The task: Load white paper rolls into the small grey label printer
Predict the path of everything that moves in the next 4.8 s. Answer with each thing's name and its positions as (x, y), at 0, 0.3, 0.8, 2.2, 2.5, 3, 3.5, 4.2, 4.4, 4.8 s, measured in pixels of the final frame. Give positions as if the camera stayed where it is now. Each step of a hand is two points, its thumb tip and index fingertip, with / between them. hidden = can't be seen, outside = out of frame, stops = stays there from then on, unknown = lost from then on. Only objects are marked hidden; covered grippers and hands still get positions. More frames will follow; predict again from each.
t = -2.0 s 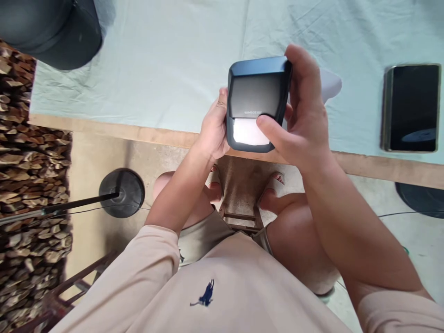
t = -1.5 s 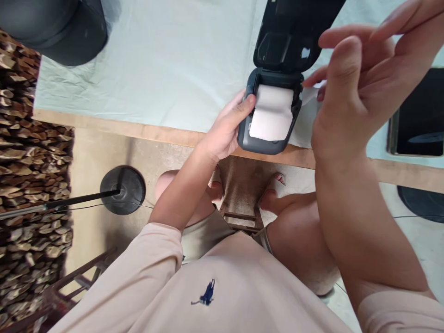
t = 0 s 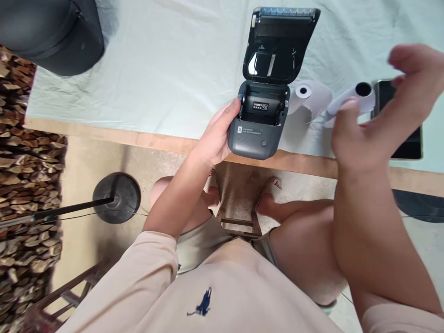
white paper roll with narrow core: (307, 97) (297, 98) (365, 57) (273, 111) (258, 116) (263, 127) (254, 144) (249, 139) (257, 127) (265, 123)
left hand: (235, 100)/(252, 90) (233, 100)/(248, 90) (238, 100)/(258, 94) (248, 106)/(264, 98) (243, 101)/(255, 101) (254, 137)/(260, 95) (243, 111)/(245, 88) (229, 95)/(248, 86) (236, 93)/(258, 89) (249, 106)/(264, 94)
right hand: (334, 107)/(369, 57) (295, 105)/(290, 85) (360, 69)/(379, 24) (279, 118)/(270, 110) (259, 134)/(257, 130) (326, 67)/(333, 38) (264, 125)/(279, 79) (266, 142)/(290, 63) (277, 119)/(305, 55) (270, 119)/(271, 106)

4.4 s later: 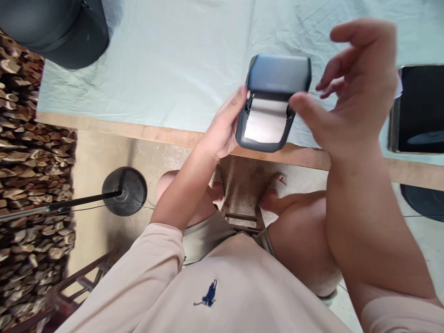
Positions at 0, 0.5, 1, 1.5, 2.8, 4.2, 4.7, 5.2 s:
small grey label printer: (271, 104) (273, 105) (270, 104) (270, 101) (271, 103) (262, 111) (263, 107) (267, 105)
white paper roll with wide black core: (380, 82) (380, 82) (380, 82) (380, 82) (313, 70) (255, 136) (255, 133) (260, 128)
white paper roll with narrow core: (266, 118) (274, 115) (322, 63) (326, 79) hidden hidden hidden hidden
left hand: (246, 81)/(269, 77) (258, 96)/(275, 82) (253, 94)/(271, 90) (250, 87)/(268, 92) (256, 92)/(274, 83) (237, 86)/(259, 83) (234, 93)/(254, 94) (240, 94)/(254, 88)
right hand: (289, 108)/(325, 35) (280, 110)/(281, 96) (324, 90)/(328, 45) (303, 103)/(324, 69) (317, 91)/(334, 33) unknown

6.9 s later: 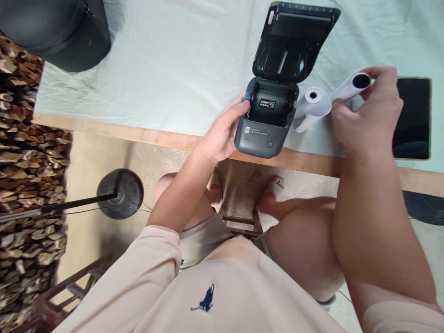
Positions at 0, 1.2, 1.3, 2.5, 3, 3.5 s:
white paper roll with narrow core: (311, 104) (331, 73) (282, 98) (271, 122) (261, 139) (263, 136)
left hand: (251, 99)/(262, 99) (252, 101)/(267, 91) (253, 102)/(263, 83) (263, 133)/(261, 84) (251, 101)/(263, 85) (238, 91)/(261, 93)
right hand: (342, 107)/(367, 71) (321, 103)/(350, 39) (287, 116)/(278, 85) (312, 94)/(355, 38) (285, 101)/(291, 72) (290, 102)/(296, 64)

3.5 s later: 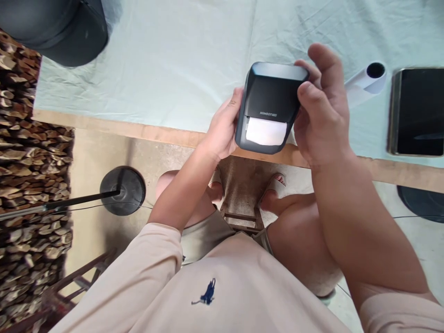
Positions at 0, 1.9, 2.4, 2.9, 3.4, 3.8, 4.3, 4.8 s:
small grey label printer: (270, 106) (270, 101) (270, 100) (269, 100) (271, 104) (269, 99) (276, 97) (264, 110)
white paper roll with wide black core: (365, 83) (365, 83) (365, 79) (383, 65) (289, 86) (268, 101) (272, 109) (252, 138)
white paper roll with narrow core: (266, 131) (331, 83) (313, 95) (313, 95) (313, 95) (313, 95) (313, 95) hidden
left hand: (240, 84)/(264, 85) (245, 84)/(271, 91) (248, 85)/(272, 84) (250, 84)/(270, 87) (254, 90)/(271, 92) (254, 87)/(266, 86) (265, 124)/(267, 89) (249, 93)/(260, 99)
right hand: (295, 95)/(302, 53) (306, 105)/(323, 75) (348, 94)/(386, 62) (388, 72)/(383, 41) (281, 103)/(288, 83) (266, 117)/(268, 115) (350, 31)/outside (267, 120)/(291, 67)

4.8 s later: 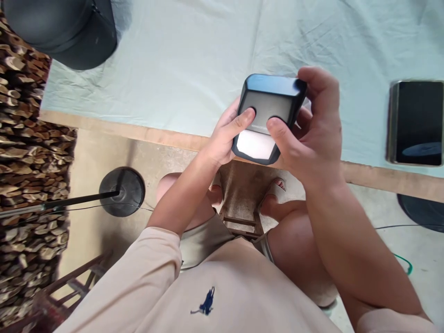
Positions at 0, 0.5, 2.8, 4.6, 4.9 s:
small grey label printer: (267, 117) (268, 112) (272, 108) (276, 109) (273, 112)
white paper roll with wide black core: (255, 144) (259, 138) (379, 96) stops
white paper roll with narrow core: hidden hidden hidden (274, 120) (273, 132)
left hand: (253, 101)/(262, 107) (237, 89)/(261, 94) (251, 94)/(270, 88) (268, 134)/(246, 74) (270, 129)/(246, 70)
right hand: (270, 127)/(293, 78) (280, 135)/(298, 71) unknown

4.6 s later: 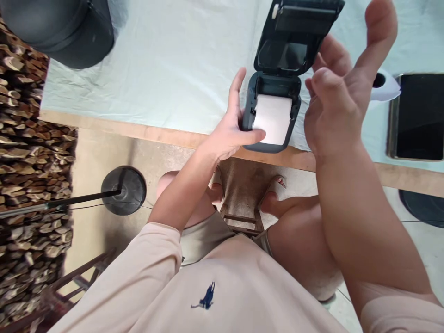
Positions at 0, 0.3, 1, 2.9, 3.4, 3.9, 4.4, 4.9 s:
small grey label printer: (275, 105) (272, 108) (267, 109) (271, 103) (270, 105) (272, 105) (270, 105) (277, 106)
white paper roll with wide black core: (384, 87) (384, 87) (384, 87) (384, 87) (366, 88) (365, 52) (268, 109) (272, 118)
white paper roll with narrow core: (273, 116) (271, 128) (262, 132) hidden (314, 99) stops
left hand: (266, 130)/(244, 70) (269, 125)/(244, 65) (237, 84)/(260, 76) (247, 90)/(268, 78) (250, 89)/(270, 80) (252, 91)/(268, 76) (260, 100)/(265, 74) (265, 128)/(264, 80)

